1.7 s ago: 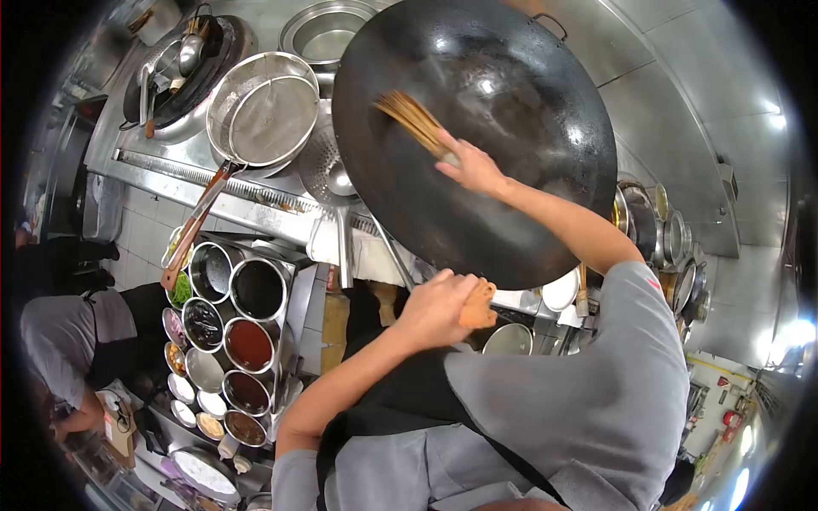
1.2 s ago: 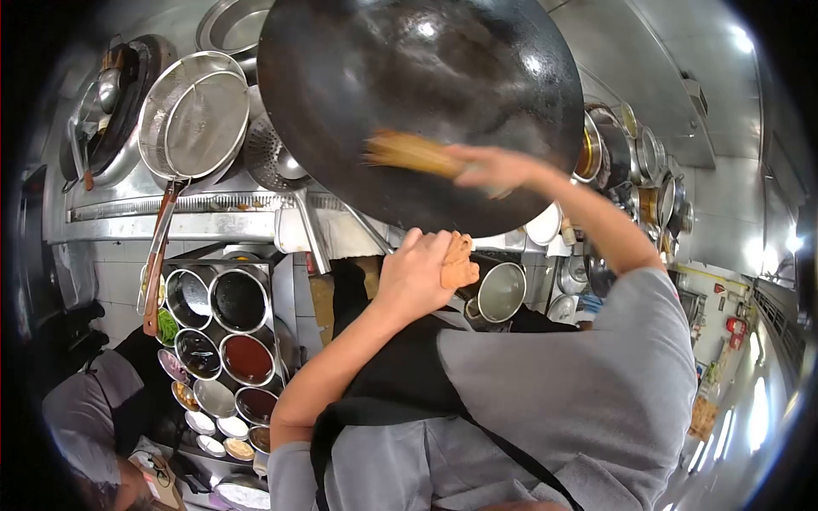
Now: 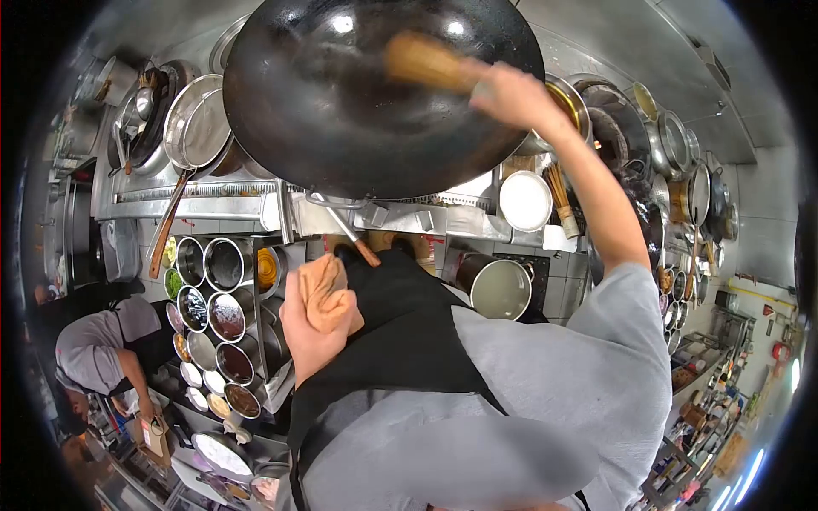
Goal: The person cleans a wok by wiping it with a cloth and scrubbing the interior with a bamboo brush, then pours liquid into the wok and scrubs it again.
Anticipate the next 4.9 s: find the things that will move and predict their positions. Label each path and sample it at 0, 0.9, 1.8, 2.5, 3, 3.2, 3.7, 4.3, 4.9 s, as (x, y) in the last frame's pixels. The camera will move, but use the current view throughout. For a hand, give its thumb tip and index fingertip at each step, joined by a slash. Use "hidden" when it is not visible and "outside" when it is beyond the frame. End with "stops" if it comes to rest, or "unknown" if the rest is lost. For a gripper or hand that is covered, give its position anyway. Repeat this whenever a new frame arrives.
bamboo wok brush: (441, 68) (339, 131) (298, 112) (482, 73) (479, 20) (540, 25) (467, 197) (469, 206) (469, 206)
orange cloth: (327, 294) (353, 214) (351, 212) (346, 292) (318, 312) (295, 336) (254, 401) (271, 359) (323, 355)
left hand: (351, 290)/(327, 260) (360, 228)/(343, 200) (363, 220)/(344, 199) (373, 291)/(339, 266) (340, 319)/(301, 295) (307, 341)/(277, 320) (238, 394)/(242, 374) (256, 366)/(258, 337) (290, 341)/(305, 311)
right hand: (486, 100)/(479, 70) (382, 136)/(371, 112) (331, 121)/(325, 99) (486, 93)/(485, 85) (457, 37)/(455, 24) (523, 79)/(527, 70) (461, 223)/(480, 206) (288, 366)/(286, 343) (337, 374)/(335, 352)

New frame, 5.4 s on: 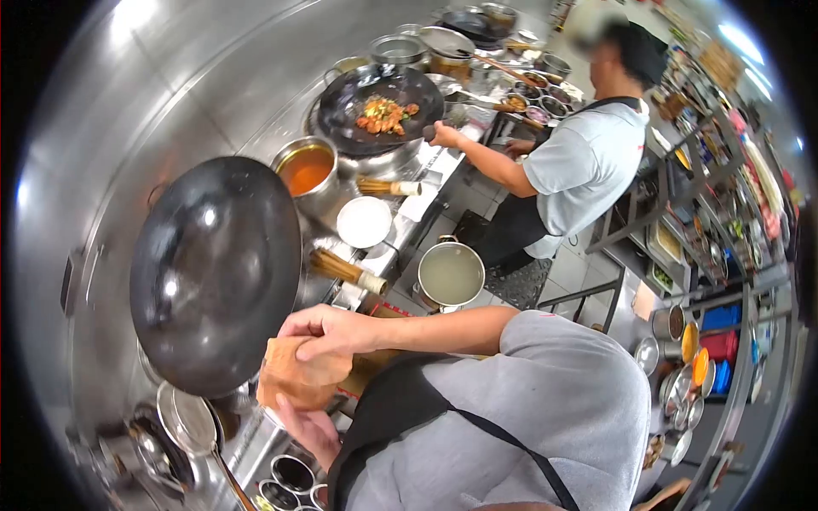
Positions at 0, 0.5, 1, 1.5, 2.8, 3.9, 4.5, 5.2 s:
bamboo wok brush: (348, 271) (348, 271) (348, 271) (343, 262) (203, 300) (202, 259) (258, 266) (195, 195)
orange cloth: (302, 373) (269, 353) (284, 406) (260, 367) (263, 364) (265, 366) (274, 370) (275, 383)
left hand: (281, 398)/(274, 375) (286, 350)/(266, 329) (288, 395)/(269, 380) (270, 367)/(251, 358) (268, 359)/(253, 365) (270, 361)/(255, 364) (279, 362)/(261, 361) (285, 384)/(258, 379)
right hand: (301, 366)/(281, 355) (374, 342)/(374, 330) (380, 316)/(385, 292) (354, 292)/(366, 278) (208, 281)/(205, 270) (221, 250)/(217, 241) (257, 245)/(250, 240) (192, 208)/(201, 211)

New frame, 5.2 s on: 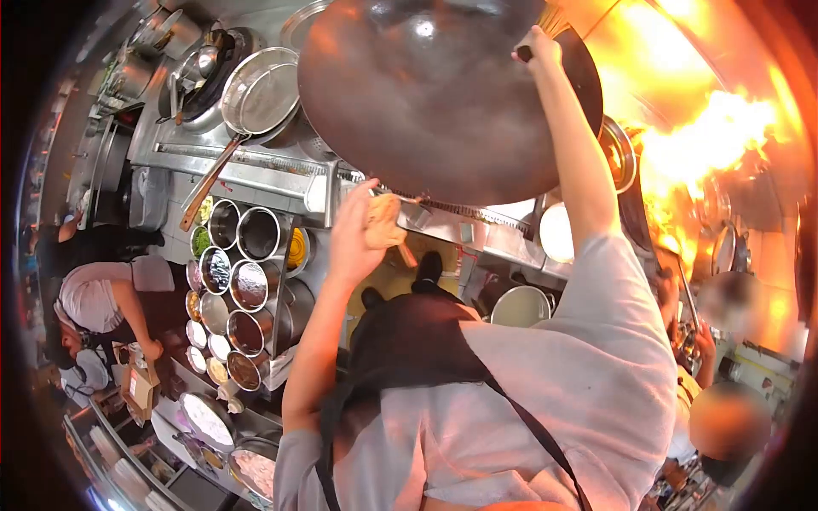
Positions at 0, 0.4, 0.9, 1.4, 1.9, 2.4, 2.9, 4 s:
bamboo wok brush: (542, 31) (533, 236) (505, 218) stops
orange cloth: (383, 222) (309, 307) (303, 327) (308, 336) (245, 358) (204, 327) (190, 308) (249, 353)
steel ladle with wooden handle: (372, 197) (372, 197) (372, 197) (372, 197) (362, 189) (272, 49) (288, 48) (313, 210)
left hand: (387, 233)/(379, 199) (306, 290)/(313, 284) (299, 315)/(305, 304) (288, 324)/(301, 307) (241, 353)/(246, 331) (192, 318)/(199, 309) (176, 297)/(192, 287) (248, 349)/(254, 329)
right hand: (527, 30)/(524, 40) (505, 255)/(530, 247) (463, 234)/(475, 225) (318, 340)/(320, 330) (393, 241)/(401, 237) (256, 99)/(257, 102) (269, 42)/(278, 46) (370, 292)/(374, 281)

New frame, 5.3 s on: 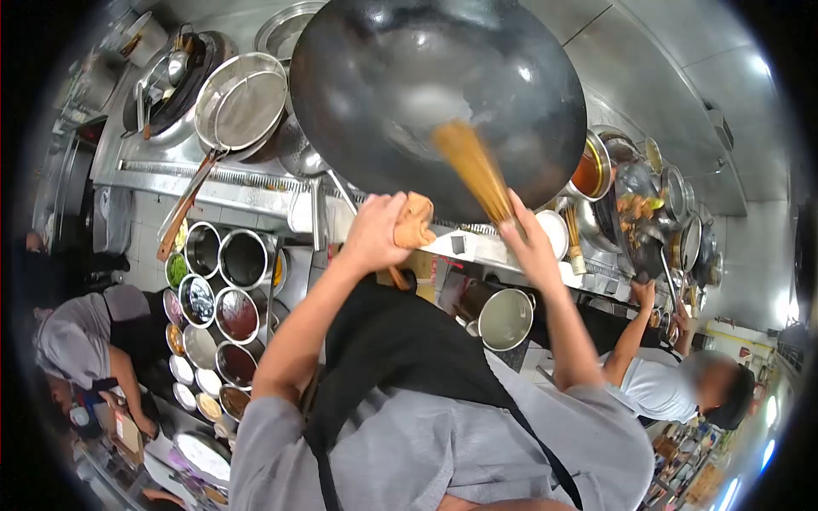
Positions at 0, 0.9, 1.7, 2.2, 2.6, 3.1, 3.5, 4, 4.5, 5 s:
large black wok: (437, 105) (432, 105) (434, 113) (428, 118) (431, 115) (435, 101) (431, 110) (427, 110) (393, 104) (381, 75)
bamboo wok brush: (478, 176) (466, 36) (388, 116) (379, 57) (460, 41) (517, 87) (406, 139) (382, 77) (514, 194) (467, 202)
orange cloth: (414, 221) (415, 228) (376, 225) (377, 231) (390, 224) (389, 224) (373, 221) (358, 205) (230, 99) (243, 15)
left hand: (412, 241)/(406, 209) (418, 242)/(405, 214) (362, 199)/(378, 206) (369, 210)/(386, 223) (387, 206)/(402, 216) (383, 202)/(397, 211) (368, 198)/(384, 196) (351, 182)/(367, 185) (237, 72)/(245, 74) outside
right hand: (501, 229)/(511, 198) (468, 53)/(471, 51) (412, 131)/(407, 115) (402, 77)/(402, 67) (463, 61)/(468, 52) (521, 107)/(520, 91) (433, 153)/(427, 138) (396, 92)/(397, 84) (511, 230)/(528, 209) (468, 237)/(479, 215)

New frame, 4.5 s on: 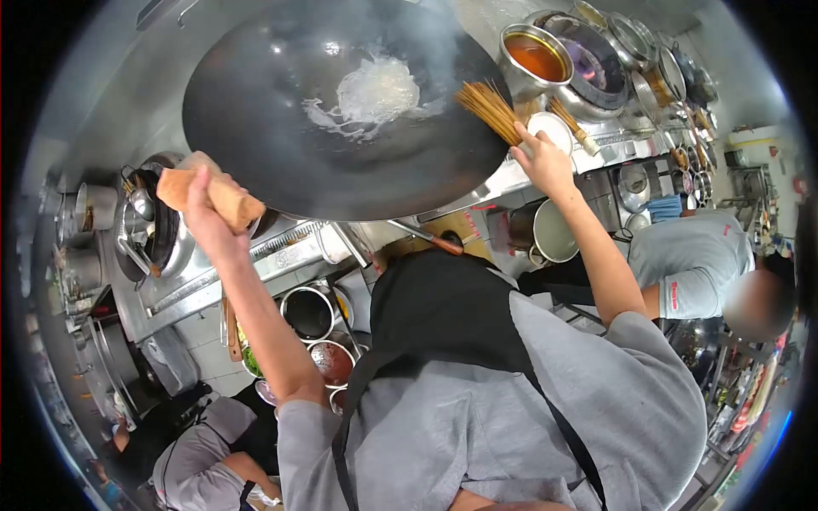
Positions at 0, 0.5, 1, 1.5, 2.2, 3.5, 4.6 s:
large black wok: (348, 109) (324, 91) (348, 64) (373, 73) (334, 101) (381, 82) (388, 83)
bamboo wok brush: (498, 118) (462, 149) (459, 140) (453, 135) (516, 134) (458, 86) (407, 110)
orange cloth: (212, 194) (176, 122) outside outside (168, 161) (389, 208) (434, 198)
left hand: (203, 170)/(210, 167) (182, 80)/(179, 85) outside unknown
right hand: (516, 150)/(518, 124) (484, 177)/(482, 153) (483, 165)/(476, 140) (477, 162)/(471, 135) (516, 154)/(524, 144) (501, 115)/(496, 88) (436, 86)/(411, 73)

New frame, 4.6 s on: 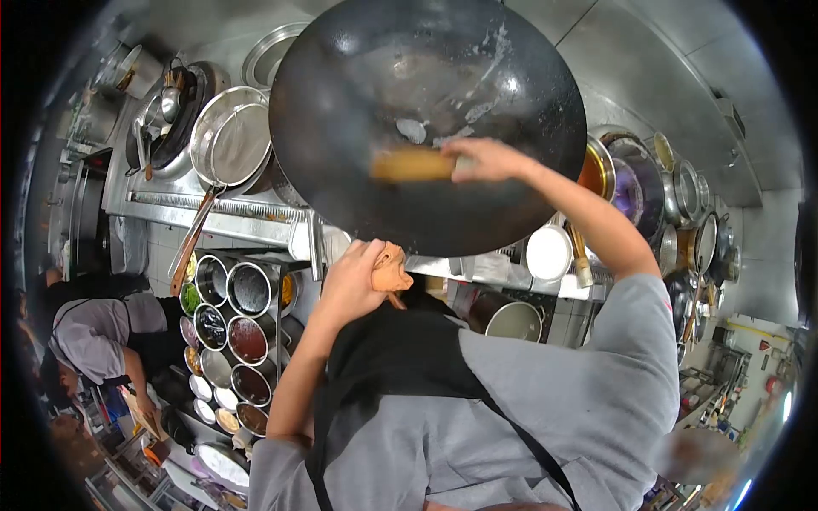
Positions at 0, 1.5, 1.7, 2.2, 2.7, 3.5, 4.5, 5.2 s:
bamboo wok brush: (424, 165) (446, 168) (526, 57) (494, 103) (427, 142) (527, 64) (421, 141) (545, 73)
orange cloth: (390, 270) (393, 299) (393, 276) (409, 270) (408, 289) (405, 273) stops
left hand: (388, 281)/(384, 252) (388, 305)/(384, 278) (390, 287)/(388, 260) (416, 277)/(401, 256) (416, 297)/(392, 269) (401, 280)/(398, 259) (406, 280)/(398, 260) (403, 278)/(391, 258)
right hand: (463, 157)/(449, 130) (480, 140)/(470, 120) (516, 87)/(524, 75) (497, 130)/(499, 112) (457, 151)/(451, 127) (522, 96)/(535, 78) (448, 145)/(446, 129) (529, 106)/(540, 93)

